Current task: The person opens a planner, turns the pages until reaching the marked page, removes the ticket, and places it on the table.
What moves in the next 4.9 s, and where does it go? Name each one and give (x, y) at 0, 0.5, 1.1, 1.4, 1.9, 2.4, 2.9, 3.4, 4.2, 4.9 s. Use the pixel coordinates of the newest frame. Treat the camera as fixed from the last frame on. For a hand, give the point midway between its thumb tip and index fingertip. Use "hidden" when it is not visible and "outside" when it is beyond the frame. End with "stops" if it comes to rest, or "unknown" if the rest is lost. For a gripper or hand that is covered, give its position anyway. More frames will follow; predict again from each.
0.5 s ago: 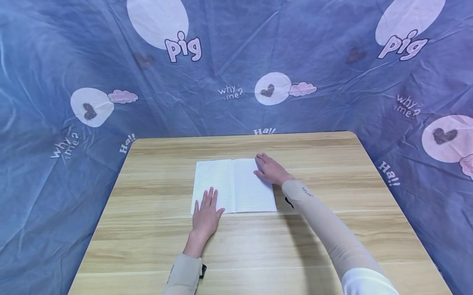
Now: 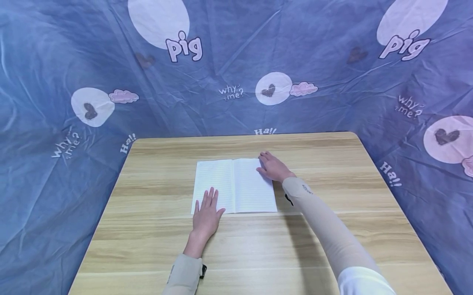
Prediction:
right hand: (263, 163) (262, 162) (261, 161) (262, 160) (262, 159) (261, 156) (258, 155) (253, 154) (236, 157) (227, 180)

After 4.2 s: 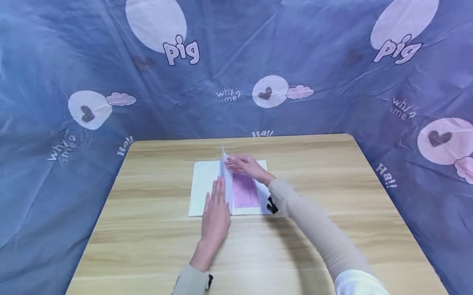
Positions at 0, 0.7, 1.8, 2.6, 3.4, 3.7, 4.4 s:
left hand: (228, 194) (217, 197) unknown
right hand: (233, 160) (224, 182) (223, 191) (224, 189) (251, 165) (255, 165) (255, 170)

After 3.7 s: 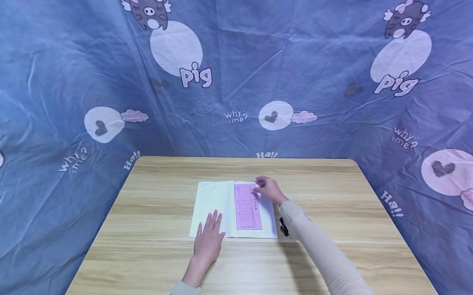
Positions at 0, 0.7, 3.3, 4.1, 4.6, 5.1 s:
pink paper ticket: (248, 206) (248, 207) (292, 209) (297, 209) stops
right hand: (259, 186) (259, 190) (304, 192) stops

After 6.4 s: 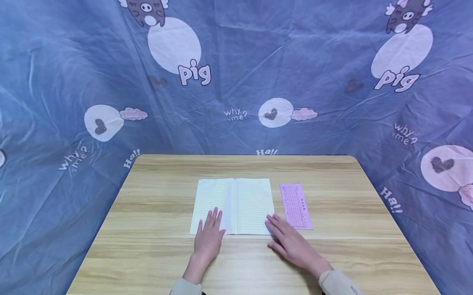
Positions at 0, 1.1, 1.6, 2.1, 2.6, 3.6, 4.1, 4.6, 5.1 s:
white lined notebook: (234, 206) (234, 206) (234, 206) (234, 205) (235, 205) (248, 205) (254, 205) stops

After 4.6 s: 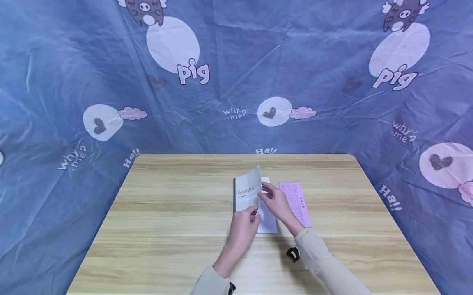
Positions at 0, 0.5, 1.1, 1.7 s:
left hand: (264, 213) (272, 221) (250, 226) unknown
right hand: (264, 189) (271, 192) (273, 206) unknown

